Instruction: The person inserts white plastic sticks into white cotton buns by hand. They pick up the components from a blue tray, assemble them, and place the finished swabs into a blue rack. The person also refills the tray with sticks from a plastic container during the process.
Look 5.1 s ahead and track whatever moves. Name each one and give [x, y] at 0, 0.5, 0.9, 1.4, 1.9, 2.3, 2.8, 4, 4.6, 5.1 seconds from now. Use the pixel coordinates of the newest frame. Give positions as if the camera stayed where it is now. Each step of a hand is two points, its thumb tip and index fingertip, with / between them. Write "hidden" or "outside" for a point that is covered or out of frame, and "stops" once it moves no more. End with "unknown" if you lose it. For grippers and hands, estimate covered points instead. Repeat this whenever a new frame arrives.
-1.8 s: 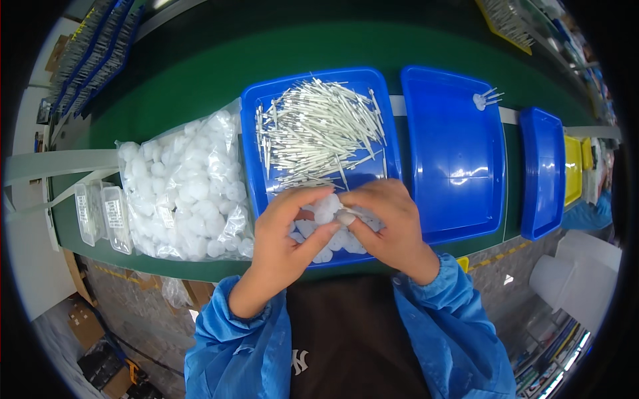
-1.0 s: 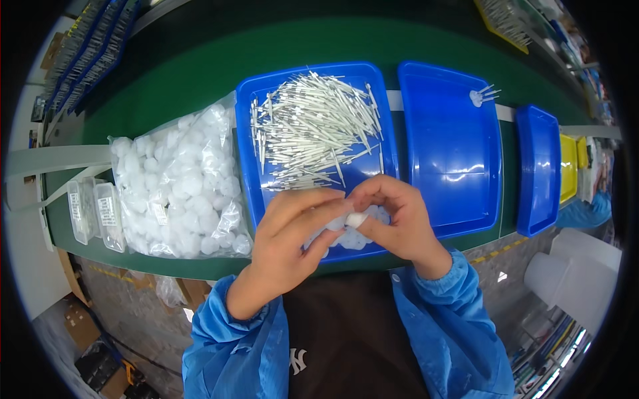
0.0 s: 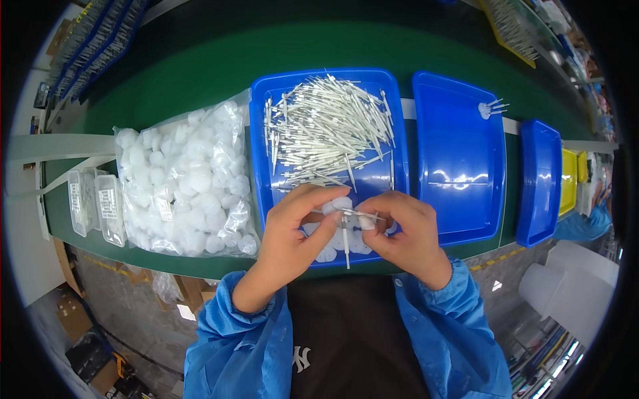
white round plastic base: [339, 206] [329, 200] [337, 204] [332, 212] [340, 212] [353, 218] [355, 227] [326, 199] [326, 196] [332, 204]
thin white stick: [346, 244] [342, 229] [347, 236] [354, 240] hidden hidden hidden [317, 225] [338, 220] [340, 236]
thin white stick: [361, 214] [368, 217] [364, 218] [347, 212] hidden hidden hidden hidden [341, 217] [344, 234]
thin white stick: hidden hidden hidden hidden hidden hidden hidden [369, 202] [363, 211] [364, 215]
left hand: [335, 216]/[344, 190] [329, 212]/[333, 187] [329, 216]/[341, 191] [327, 223]/[337, 196] [343, 232]/[342, 193] [341, 235]/[356, 198] [342, 240]/[362, 206] [327, 213]/[328, 173] [314, 208]/[328, 181] [315, 218]/[334, 190]
right hand: [363, 227]/[361, 210] [364, 229]/[360, 208] [349, 222]/[354, 211] [349, 221]/[355, 209] [359, 222]/[363, 201] [364, 225]/[363, 203] [371, 230]/[366, 215] [365, 209]/[367, 198] [356, 217]/[353, 203] [348, 221]/[351, 211]

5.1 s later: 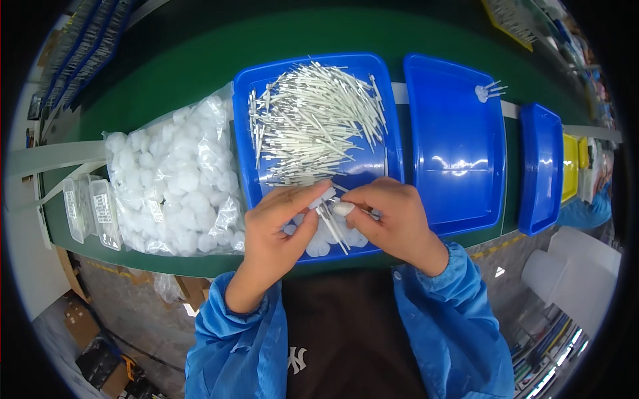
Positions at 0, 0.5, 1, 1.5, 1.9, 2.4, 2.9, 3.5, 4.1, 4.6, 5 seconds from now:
white round plastic base: [323, 198] [320, 206] [332, 201] [346, 212] [348, 216] [408, 170] [437, 148] [432, 146] [442, 142] stops
thin white stick: [332, 230] [341, 233] [352, 226] hidden hidden hidden hidden hidden hidden hidden hidden
thin white stick: [356, 207] [335, 204] [357, 206] hidden hidden hidden hidden hidden hidden hidden hidden
short white sleeve tube: hidden hidden hidden hidden hidden hidden hidden hidden hidden [355, 176] [480, 158]
left hand: [306, 212]/[323, 183] [312, 220]/[322, 189] [332, 223]/[326, 185] [335, 230]/[345, 190] [334, 228]/[355, 194] [323, 226]/[330, 183] [323, 224]/[340, 201] [315, 220]/[330, 200] [308, 190]/[315, 179] [299, 193]/[303, 180] [381, 170]/[393, 151]
right hand: [339, 214]/[343, 203] [340, 213]/[344, 201] [361, 211]/[360, 193] [358, 218]/[353, 193] [358, 220]/[357, 203] [417, 183]/[418, 166] [445, 162]/[448, 151] [442, 154]/[442, 144] [455, 166]/[461, 158] [370, 178]/[372, 174] [482, 171]/[485, 156]

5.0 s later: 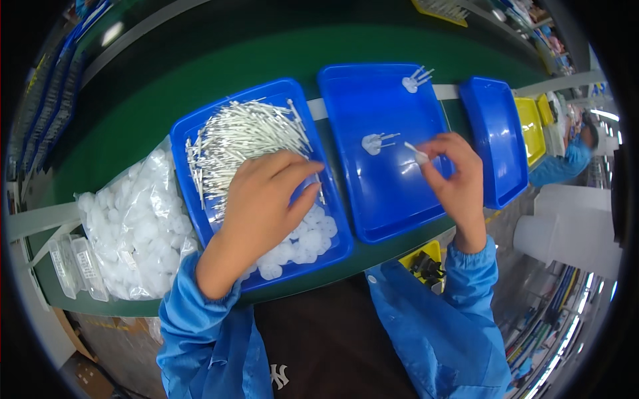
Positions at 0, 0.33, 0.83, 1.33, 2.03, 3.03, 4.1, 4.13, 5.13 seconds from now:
white round plastic base: [371, 144] [370, 143] [364, 167] [339, 172] [340, 185] [355, 166] [396, 87] [395, 83] [375, 82]
short white sleeve tube: [414, 150] [411, 139] [417, 164] [413, 163] [384, 183] hidden hidden hidden hidden
large blue plastic tray: [389, 148] [389, 148] [389, 148] [389, 148] [389, 148] [389, 148] [391, 145] [390, 145] [372, 148]
left hand: [311, 188]/[317, 167] [363, 154]/[374, 117] [367, 186]/[375, 160] [346, 192]/[352, 167] [340, 167]/[349, 181] [344, 185]/[351, 151] [352, 250]/[367, 220] [354, 250]/[368, 220] [247, 231]/[241, 212]
right hand: [420, 162]/[418, 146] [420, 148]/[418, 135] [419, 170]/[424, 160] [416, 169]/[420, 159] [394, 191]/[394, 178] [366, 191]/[367, 163] [389, 113]/[391, 93] [388, 110]/[389, 88] [285, 209]/[282, 206]

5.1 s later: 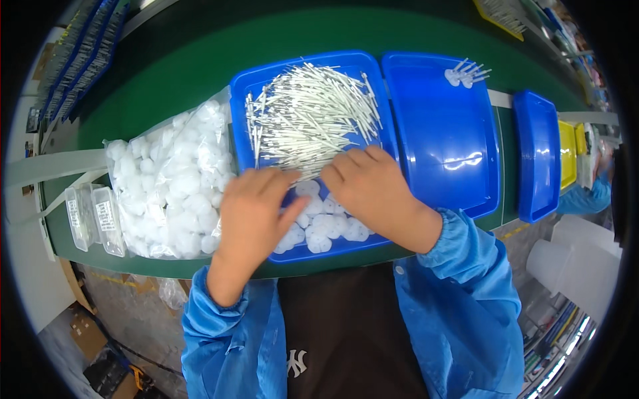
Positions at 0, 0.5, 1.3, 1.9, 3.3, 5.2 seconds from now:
white round plastic base: hidden [309, 173] [316, 168] [310, 174] [321, 188] [345, 218]
thin white stick: hidden [357, 191] [348, 179] [347, 185] hidden [349, 255]
left hand: [300, 200]/[298, 178] [312, 183]/[312, 164] [314, 180]/[317, 150] [305, 187]/[308, 161] [321, 209]/[318, 170] [345, 234]/[354, 215]
right hand: [342, 183]/[339, 179] [351, 199]/[349, 185] [345, 187]/[343, 176] [338, 191]/[338, 176] [340, 201]/[341, 174] [327, 140]/[332, 131]

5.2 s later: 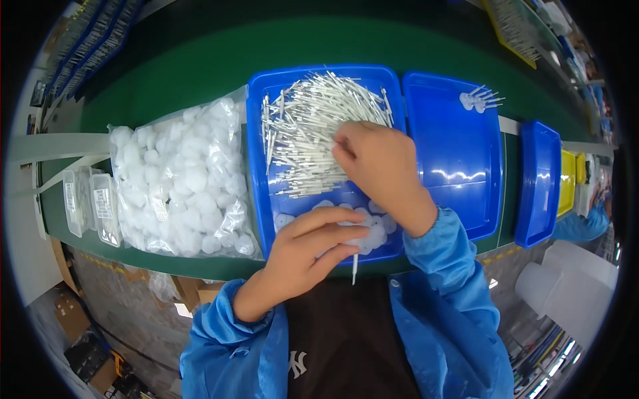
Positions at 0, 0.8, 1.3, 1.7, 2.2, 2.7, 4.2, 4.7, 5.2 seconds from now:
white round plastic base: [353, 231] [346, 200] [346, 195] [345, 201] [343, 208] [352, 209] [286, 220] [294, 180] [318, 196]
thin white stick: [354, 267] [358, 239] [361, 220] [366, 233] [365, 231] hidden [263, 247] [286, 213] [322, 218]
thin white stick: hidden [380, 212] [375, 209] [378, 210] [358, 206] hidden [277, 241] [306, 205] [343, 222]
thin white stick: hidden hidden hidden hidden hidden hidden hidden [354, 158] [358, 205]
left hand: [352, 247]/[364, 229] [343, 214]/[349, 179] [346, 207]/[354, 180] [339, 213]/[347, 184] [336, 222]/[344, 193] [348, 228]/[353, 194] [272, 209]/[281, 191] [299, 196]/[291, 153] [313, 204]/[323, 171]
right hand: [341, 151]/[348, 142] [370, 216]/[370, 201] [367, 213]/[369, 201] [361, 213]/[367, 204] [362, 215]/[366, 206] [372, 228]/[375, 194] [343, 169]/[331, 156] [365, 167]/[356, 152] [352, 211]/[351, 195]

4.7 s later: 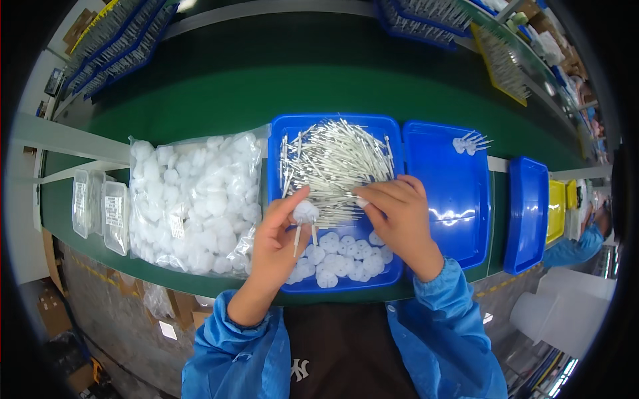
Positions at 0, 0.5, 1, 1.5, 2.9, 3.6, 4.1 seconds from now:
white round plastic base: [306, 212] [325, 227] [326, 221] [329, 222] [320, 233] [329, 233] [352, 241]
thin white stick: [297, 240] [328, 246] [334, 245] [333, 251] [333, 263] [341, 257] hidden
thin white stick: [315, 234] [346, 251] [341, 245] [342, 247] [339, 259] [348, 258] hidden
thin white stick: [357, 196] [360, 236] [362, 236] [354, 231] [336, 234] [343, 233] hidden
left hand: [309, 226]/[304, 188] [321, 234]/[332, 206] [316, 234]/[327, 206] [315, 233]/[331, 210] [311, 248]/[322, 221] [323, 255]/[327, 223] [340, 253]/[352, 228]
right hand: [367, 204]/[360, 191] [355, 241]/[354, 227] [356, 242]/[357, 228] [348, 238]/[348, 229] [347, 244]/[345, 228] [354, 245]/[351, 231] [363, 252]/[362, 226]

